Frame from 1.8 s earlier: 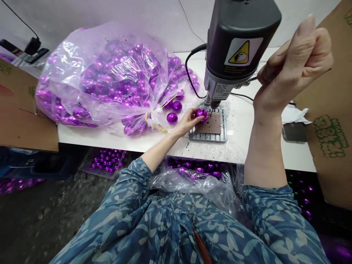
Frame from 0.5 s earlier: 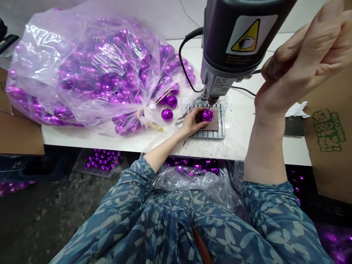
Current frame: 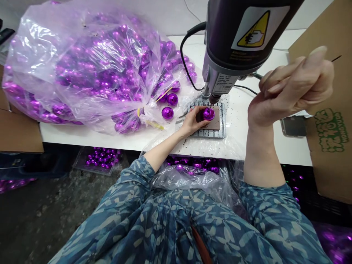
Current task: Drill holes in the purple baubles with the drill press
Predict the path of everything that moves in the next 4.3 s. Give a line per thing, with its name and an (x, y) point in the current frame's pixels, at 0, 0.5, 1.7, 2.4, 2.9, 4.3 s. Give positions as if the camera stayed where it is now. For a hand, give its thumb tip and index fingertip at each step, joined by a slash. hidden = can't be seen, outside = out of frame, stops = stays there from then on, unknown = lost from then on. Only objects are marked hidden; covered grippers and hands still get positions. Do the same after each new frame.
drill press feed lever: (260, 77) (257, 82) (266, 69) (269, 70) (268, 71) (261, 79)
shiny purple bauble: (168, 113) (168, 113) (168, 112) (201, 111) (209, 115) (209, 115)
left hand: (212, 122)/(207, 109) (211, 122)/(207, 109) (173, 116)/(174, 109) (203, 111)/(198, 104) (209, 121)/(209, 108) (210, 121)/(206, 109)
right hand: (315, 59)/(274, 91) (281, 88)/(264, 101) outside/(299, 58) outside/(298, 50) outside/(295, 55) (303, 65)/(269, 95)

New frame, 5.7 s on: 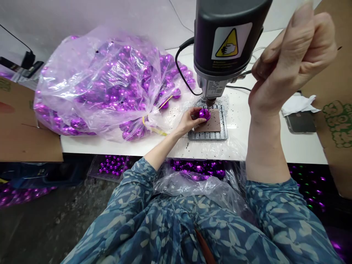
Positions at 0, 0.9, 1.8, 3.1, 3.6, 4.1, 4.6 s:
drill press feed lever: (251, 72) (247, 81) (251, 72) stops
shiny purple bauble: (204, 114) (208, 117) (204, 122) hidden hidden hidden hidden
shiny purple bauble: (177, 93) (177, 93) (177, 93) (185, 102) (200, 112) (206, 116) (207, 117)
left hand: (207, 119)/(203, 110) (211, 123)/(207, 112) (208, 130)/(202, 119) (181, 94)/(188, 97) (204, 115)/(200, 106) (209, 124)/(205, 110) (211, 123)/(205, 111)
right hand: (309, 10)/(276, 54) (280, 71)/(273, 96) (302, 3)/(277, 54) (309, 10)/(271, 56) (306, 19)/(275, 54) (304, 19)/(275, 56) (302, 22)/(273, 60)

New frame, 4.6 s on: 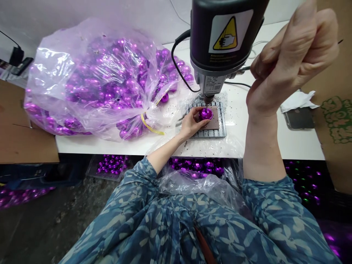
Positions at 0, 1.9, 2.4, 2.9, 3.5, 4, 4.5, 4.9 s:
drill press feed lever: (250, 68) (252, 60) (251, 63) (251, 64) (252, 65) (251, 66) (250, 67) (246, 75)
shiny purple bauble: (164, 98) (164, 98) (173, 96) (192, 114) (204, 114) (205, 115) stops
left hand: (209, 120)/(204, 108) (184, 121)/(185, 125) (176, 101)/(174, 93) (193, 110)/(191, 107) (206, 119)/(201, 108) (208, 121)/(203, 109) stops
right hand: (308, 9)/(274, 54) outside/(281, 45) outside/(286, 38) outside/(275, 35) outside/(281, 33) outside/(276, 39) outside/(278, 38) (289, 51)/(265, 86)

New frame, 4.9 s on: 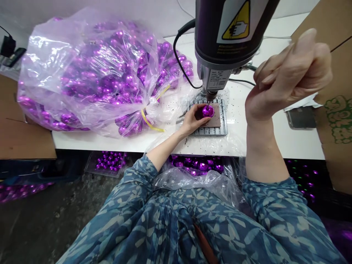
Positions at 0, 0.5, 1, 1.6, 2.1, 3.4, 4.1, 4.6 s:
drill press feed lever: (254, 69) (252, 74) (256, 65) (262, 52) hidden (259, 57) (261, 59) (263, 60)
shiny purple bauble: hidden hidden hidden hidden (158, 89) (201, 110) (233, 114) (246, 132)
left hand: (211, 118)/(206, 106) (211, 118)/(206, 106) (211, 118)/(206, 106) (181, 118)/(183, 119) (168, 95)/(167, 92) (186, 106)/(184, 104) (234, 128)/(244, 118) (256, 127)/(252, 128)
right hand: (307, 41)/(273, 82) (277, 75)/(270, 96) (317, 9)/(279, 70) outside/(301, 10) unknown

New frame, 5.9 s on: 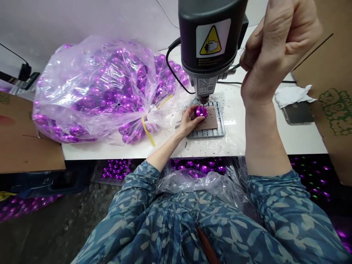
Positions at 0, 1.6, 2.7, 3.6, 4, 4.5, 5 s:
drill press feed lever: (239, 65) (236, 76) (236, 65) (238, 58) (242, 60) hidden hidden
shiny purple bauble: (201, 112) (204, 114) (200, 153) hidden hidden hidden hidden
shiny purple bauble: hidden hidden hidden hidden (175, 86) (174, 102) (187, 111)
left hand: (206, 115)/(199, 107) (208, 120)/(203, 109) (205, 162)/(204, 150) (172, 91)/(174, 82) (178, 94)/(176, 84) (167, 96)/(174, 99) (185, 103)/(186, 105)
right hand: outside/(254, 35) (266, 67)/(263, 89) outside/(267, 40) outside/(283, 48) outside/(284, 47) unknown

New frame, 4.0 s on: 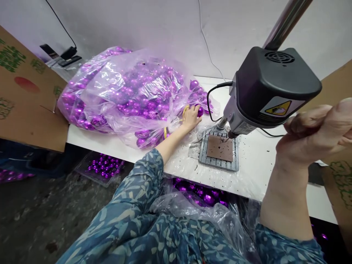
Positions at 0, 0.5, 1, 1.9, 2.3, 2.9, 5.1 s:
drill press feed lever: (287, 125) hidden hidden (282, 127) (279, 129) (272, 133) (287, 123)
shiny purple bauble: (199, 111) (197, 126) (207, 137) (220, 144) (221, 146) (221, 145) hidden
left hand: (199, 118)/(200, 109) (192, 119)/(197, 123) (207, 130)/(207, 132) (222, 152)/(220, 139) stops

